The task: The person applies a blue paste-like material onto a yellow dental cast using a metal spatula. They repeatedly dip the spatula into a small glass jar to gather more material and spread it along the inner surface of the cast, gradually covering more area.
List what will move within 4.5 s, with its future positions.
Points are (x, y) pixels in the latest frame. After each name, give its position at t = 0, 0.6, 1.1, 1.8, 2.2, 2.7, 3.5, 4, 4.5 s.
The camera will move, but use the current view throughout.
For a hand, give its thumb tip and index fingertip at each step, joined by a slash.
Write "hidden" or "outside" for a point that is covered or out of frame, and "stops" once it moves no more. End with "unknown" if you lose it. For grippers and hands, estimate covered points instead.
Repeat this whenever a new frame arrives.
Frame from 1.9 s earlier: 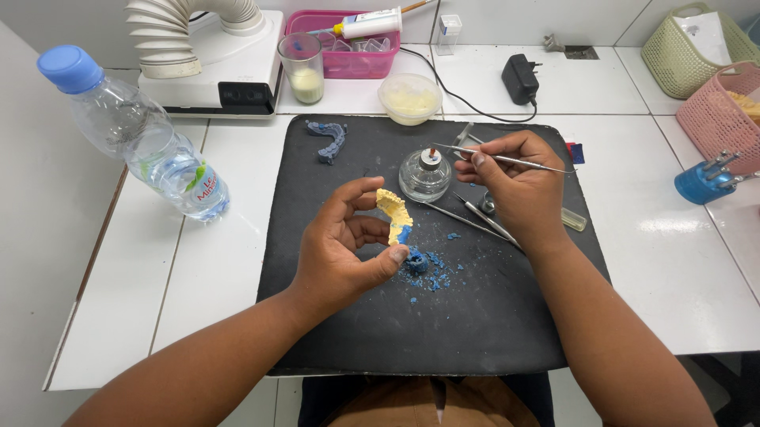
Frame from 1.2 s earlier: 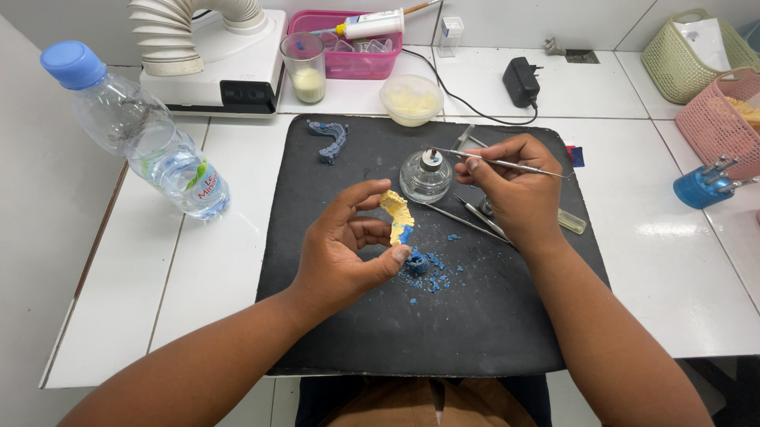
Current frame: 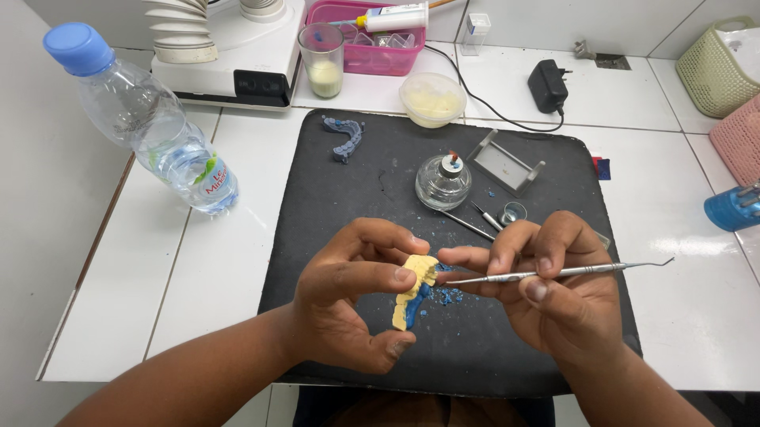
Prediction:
double-ended metal spatula: (556, 273) (557, 290) (558, 291) (559, 291) (561, 296) (563, 299) (567, 238) (498, 237) (494, 234)
left hand: (412, 345)/(406, 281) (415, 341)/(417, 293) (414, 341)/(416, 299) (416, 342)/(422, 299) (417, 342)/(423, 302) (417, 345)/(420, 302) (409, 337)/(398, 261) stops
right hand: (528, 274)/(546, 269) (517, 295)/(540, 284) (508, 293)/(529, 293) (507, 293)/(529, 293) (506, 299)/(529, 296) (504, 303)/(528, 298) (517, 243)/(534, 240) (467, 258)/(475, 253) (464, 258)/(469, 252)

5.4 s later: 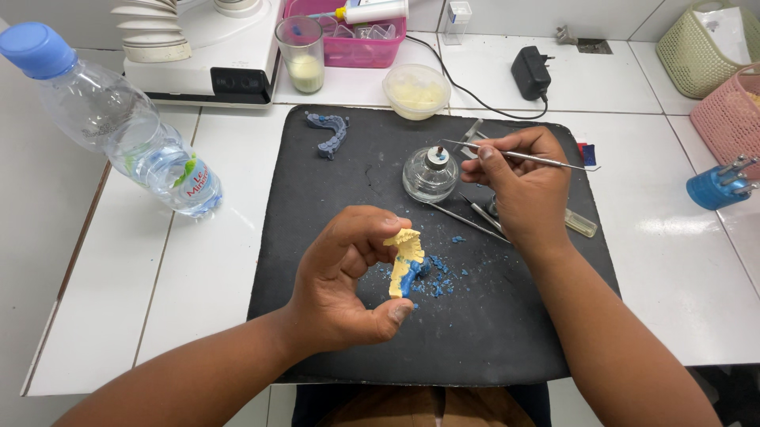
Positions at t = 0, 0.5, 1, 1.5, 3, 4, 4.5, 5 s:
yellow dental cast with blue wax: (405, 260) (403, 252) (397, 241) (395, 272) (396, 277) stops
double-ended metal spatula: (518, 155) (517, 156) (529, 186) (532, 264) (529, 274) stops
left hand: (406, 309)/(392, 232) (406, 303)/(393, 221) (395, 289)/(386, 206) (408, 329)/(386, 257) (410, 331)/(387, 273) stops
right hand: (488, 145)/(499, 143) (488, 146)/(497, 146) (511, 183)/(520, 175) (495, 266)/(519, 254) (484, 277)/(507, 266) (477, 278)/(502, 269) stops

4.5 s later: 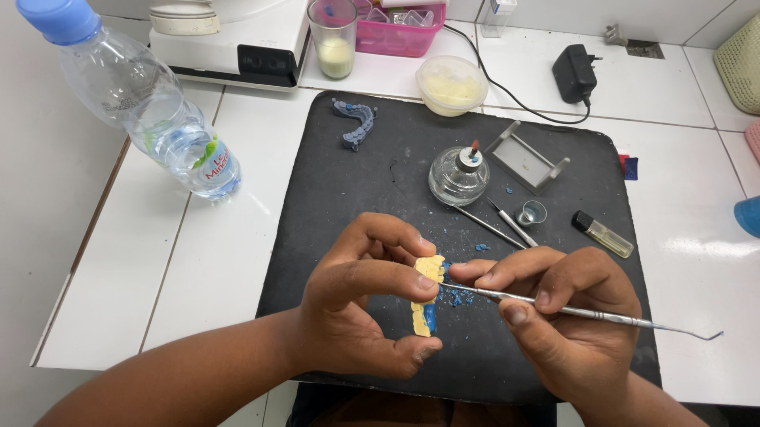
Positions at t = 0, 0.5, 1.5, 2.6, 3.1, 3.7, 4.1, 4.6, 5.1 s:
yellow dental cast with blue wax: (424, 297) (424, 298) (425, 299) (436, 272) (438, 272) stops
double-ended metal spatula: (574, 311) (576, 311) (579, 308) (567, 173) (571, 173) (564, 172) (591, 174) (557, 202) (549, 204)
left hand: (435, 351)/(420, 295) (435, 353)/(419, 294) (436, 354)/(422, 295) (440, 324)/(433, 253) (442, 323)/(434, 252) (446, 325)/(440, 256) stops
right hand: (515, 307)/(543, 297) (516, 305)/(544, 301) (520, 301)/(550, 301) (529, 158)/(550, 160) (531, 157)/(548, 160) (525, 157)/(545, 159) (542, 164)/(563, 162) (515, 229)/(533, 223) (510, 231)/(525, 224)

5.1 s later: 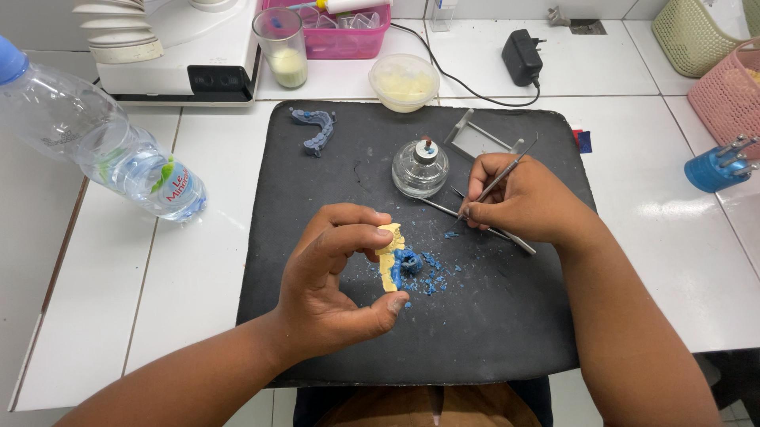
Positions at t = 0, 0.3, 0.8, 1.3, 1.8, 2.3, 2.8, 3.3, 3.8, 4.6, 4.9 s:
yellow dental cast with blue wax: (389, 256) (389, 256) (386, 255) (384, 250) (377, 246) (379, 284) (380, 290) stops
double-ended metal spatula: (496, 180) (496, 180) (504, 144) (507, 142) (528, 180) (532, 275) (537, 287) (535, 287) (537, 292) stops
left hand: (401, 304)/(385, 236) (402, 303)/(385, 235) (399, 302)/(381, 232) (399, 294)/(375, 225) (389, 296)/(359, 228) (385, 331)/(366, 273) (388, 332)/(377, 286) (388, 332)/(377, 286) (390, 332)/(378, 289) stops
right hand: (465, 211)/(477, 202) (465, 212)/(478, 203) (467, 137)/(484, 134) (469, 134)/(484, 133) (492, 178)/(513, 167) (482, 279)/(504, 258) (472, 287)/(496, 268) (469, 289)/(493, 270) (467, 291)/(488, 282) stops

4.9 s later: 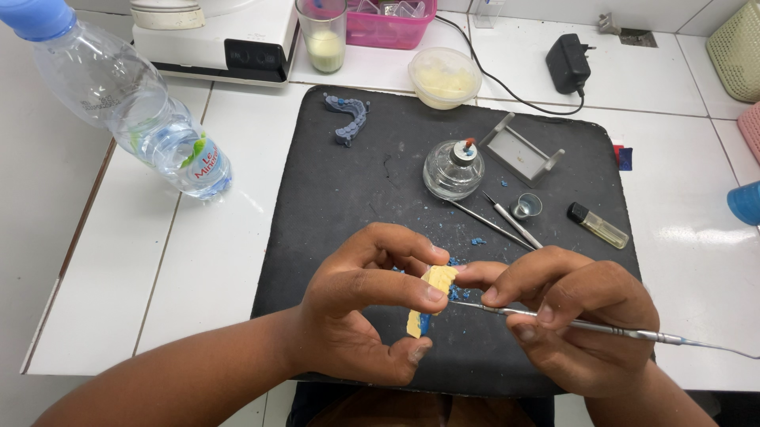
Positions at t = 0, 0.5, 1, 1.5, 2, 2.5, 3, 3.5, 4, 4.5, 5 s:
yellow dental cast with blue wax: (427, 301) (419, 278) (418, 262) (422, 267) (426, 271) (426, 272) (426, 273) (426, 272) (426, 274) (426, 271) (430, 264)
double-ended metal spatula: (600, 327) (623, 253) (520, 223) (517, 224) (515, 226) (520, 227) (511, 233) (508, 232) (506, 231) (526, 225) (578, 179)
left hand: (429, 345)/(426, 305) (423, 325)/(419, 266) (418, 313)/(417, 242) (421, 316)/(423, 246) (425, 319)/(429, 253) (424, 319)/(430, 254) (425, 321)/(429, 252) (424, 320)/(430, 253) (425, 321)/(435, 257) (425, 319)/(431, 252) (432, 310)/(434, 239)
right hand: (519, 314)/(541, 311) (555, 244)/(577, 241) (479, 249)/(489, 243) (476, 251)/(485, 244) (475, 253)/(482, 248) (476, 250)/(488, 244) (469, 261)/(477, 253) (467, 260)/(474, 253) (466, 263)/(474, 260) (481, 255)/(491, 252) (526, 163)/(545, 160)

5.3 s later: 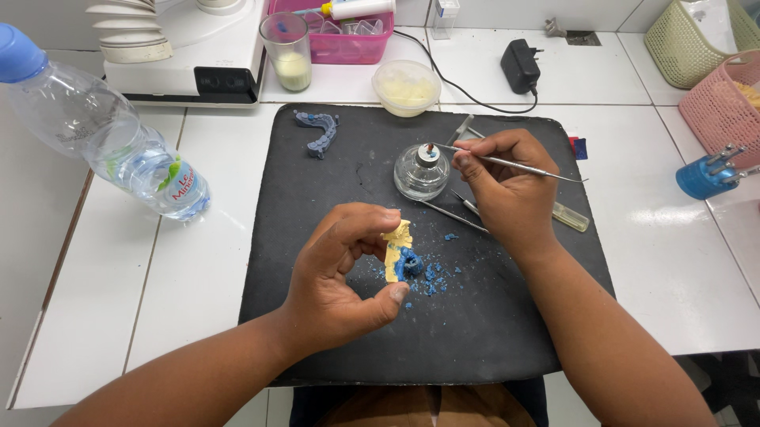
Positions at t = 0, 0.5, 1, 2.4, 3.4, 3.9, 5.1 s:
yellow dental cast with blue wax: (397, 249) (397, 248) (384, 246) (387, 281) (388, 282) stops
double-ended metal spatula: (506, 163) (505, 160) (525, 226) (532, 288) (533, 298) stops
left hand: (403, 291)/(394, 222) (404, 290)/(395, 220) (389, 294)/(373, 226) (400, 328)/(384, 277) (401, 328)/(386, 277) (401, 331)/(385, 283) (402, 331)/(390, 283)
right hand: (461, 154)/(476, 151) (463, 151)/(476, 147) (489, 228)/(509, 212) (461, 286)/(481, 276) (459, 290)/(479, 287) (464, 292)/(484, 292) (459, 289)/(478, 286)

